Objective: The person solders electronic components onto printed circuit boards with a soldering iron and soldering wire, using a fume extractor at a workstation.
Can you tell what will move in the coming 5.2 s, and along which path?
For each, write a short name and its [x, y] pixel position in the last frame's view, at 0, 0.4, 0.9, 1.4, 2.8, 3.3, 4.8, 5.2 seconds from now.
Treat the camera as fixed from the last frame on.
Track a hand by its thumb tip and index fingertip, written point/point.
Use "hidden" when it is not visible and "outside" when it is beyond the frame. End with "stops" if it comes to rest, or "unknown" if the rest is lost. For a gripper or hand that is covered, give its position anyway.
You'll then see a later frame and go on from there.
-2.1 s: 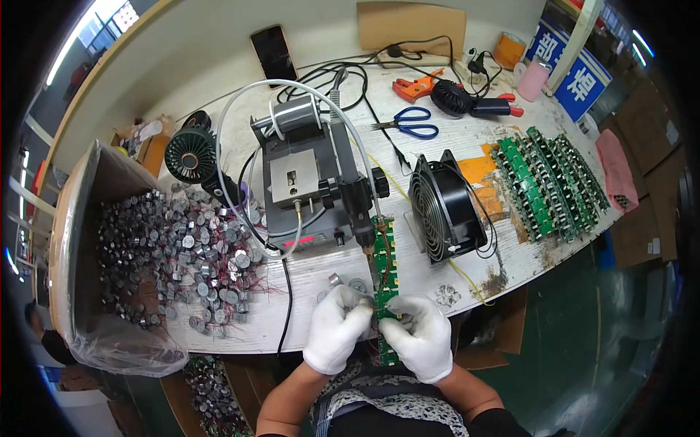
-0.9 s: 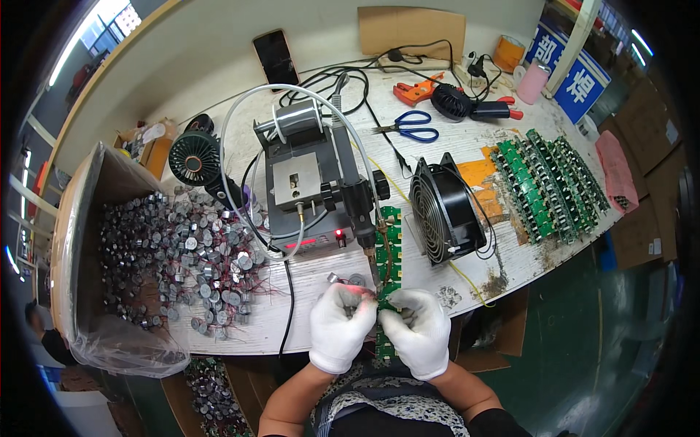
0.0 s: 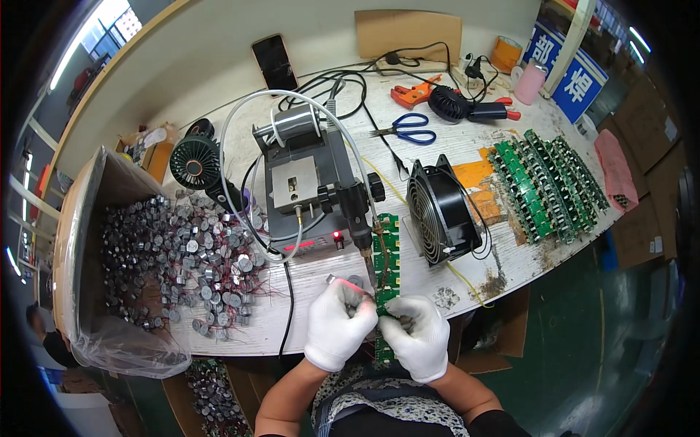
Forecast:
long green circuit board strip: [387, 290] [385, 289] [382, 295] [383, 295] [382, 300] [385, 300] [379, 305] [381, 305]
left hand: [369, 299]/[364, 300] [369, 300]/[361, 299] [366, 305]/[359, 308] [369, 303]/[365, 306] [364, 304]/[364, 304] [282, 304]/[281, 297] [359, 317]/[356, 311] [366, 316]/[360, 311]

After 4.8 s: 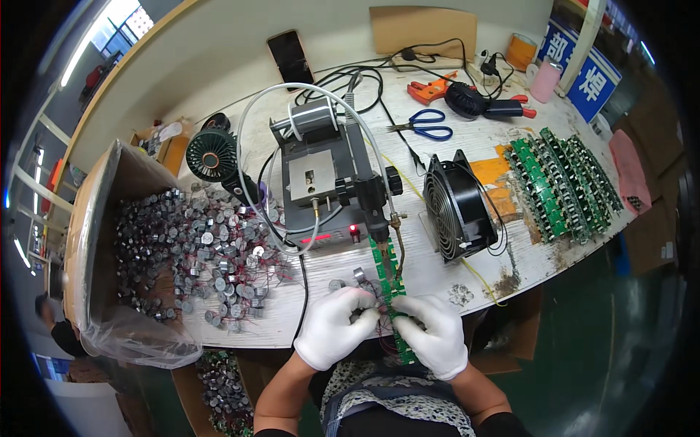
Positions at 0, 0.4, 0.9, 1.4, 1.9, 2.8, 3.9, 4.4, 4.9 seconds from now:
left hand: [373, 312]/[370, 306] [379, 311]/[374, 305] [380, 306]/[375, 304] [380, 296]/[376, 302] [378, 288]/[376, 292] [378, 298]/[372, 302] [380, 296]/[376, 300] [379, 296]/[378, 298] [289, 284]/[285, 280]

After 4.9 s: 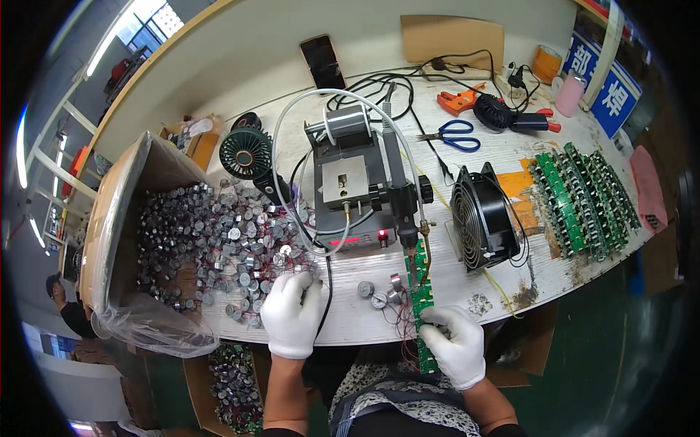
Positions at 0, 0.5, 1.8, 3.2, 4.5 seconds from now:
left hand: [313, 283]/[310, 279] [327, 280]/[311, 269] [399, 347]/[409, 331] [401, 332]/[404, 327] [395, 316]/[391, 314]

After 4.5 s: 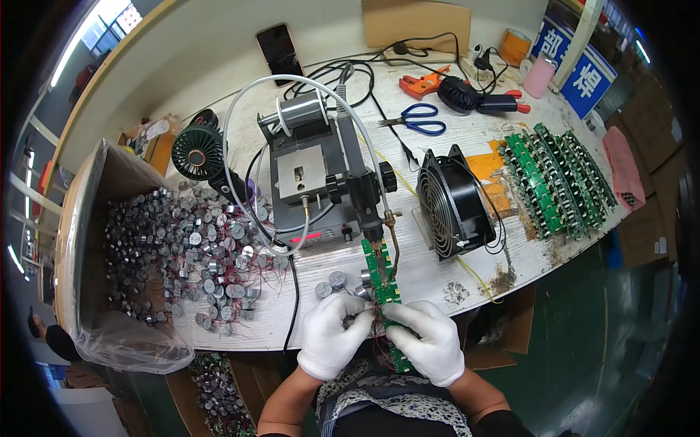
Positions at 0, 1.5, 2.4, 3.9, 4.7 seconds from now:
left hand: [368, 311]/[363, 310] [368, 291]/[369, 294] stops
right hand: [392, 331]/[389, 309] [394, 337]/[396, 320] [395, 336]/[399, 319] [393, 340]/[397, 326] [396, 341]/[398, 328]

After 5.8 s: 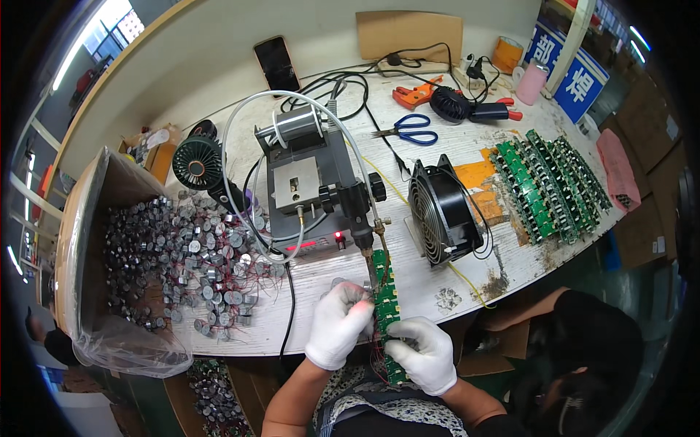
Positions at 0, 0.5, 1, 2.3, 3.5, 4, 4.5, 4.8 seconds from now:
long green circuit board strip: [388, 315] [400, 317] [402, 322] [389, 328] [387, 330] [388, 332] [389, 328] [391, 325]
left hand: [367, 303]/[366, 301] [377, 301]/[375, 302] [326, 315]/[323, 306] [332, 318]/[334, 307] [369, 324]/[364, 318] [364, 305]/[361, 307] [365, 299]/[362, 302] [367, 296]/[364, 299]
right hand: [388, 347]/[390, 332] [407, 338]/[419, 314] [407, 329]/[419, 290] [395, 336]/[393, 316] [393, 338]/[387, 321] [395, 343]/[395, 321] [396, 339]/[397, 318] [397, 337]/[399, 316]

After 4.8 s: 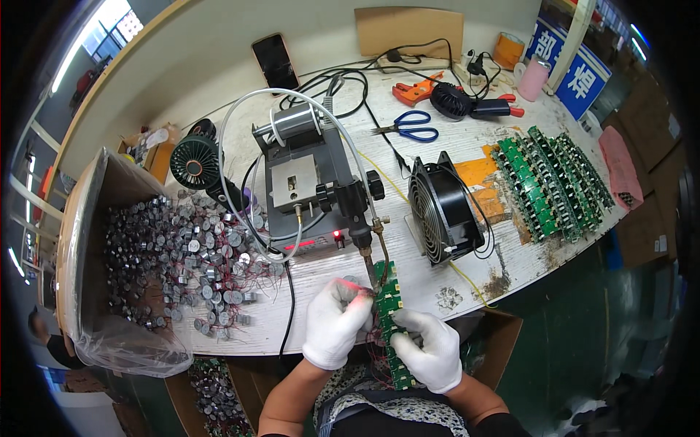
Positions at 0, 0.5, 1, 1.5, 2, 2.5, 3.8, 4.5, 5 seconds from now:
left hand: [367, 295]/[364, 298] [368, 299]/[364, 298] [367, 302]/[362, 302] [370, 301]/[364, 300] [369, 302]/[362, 302] [368, 304]/[365, 306] [247, 298]/[242, 294] [325, 332]/[317, 331] [382, 375]/[383, 368]

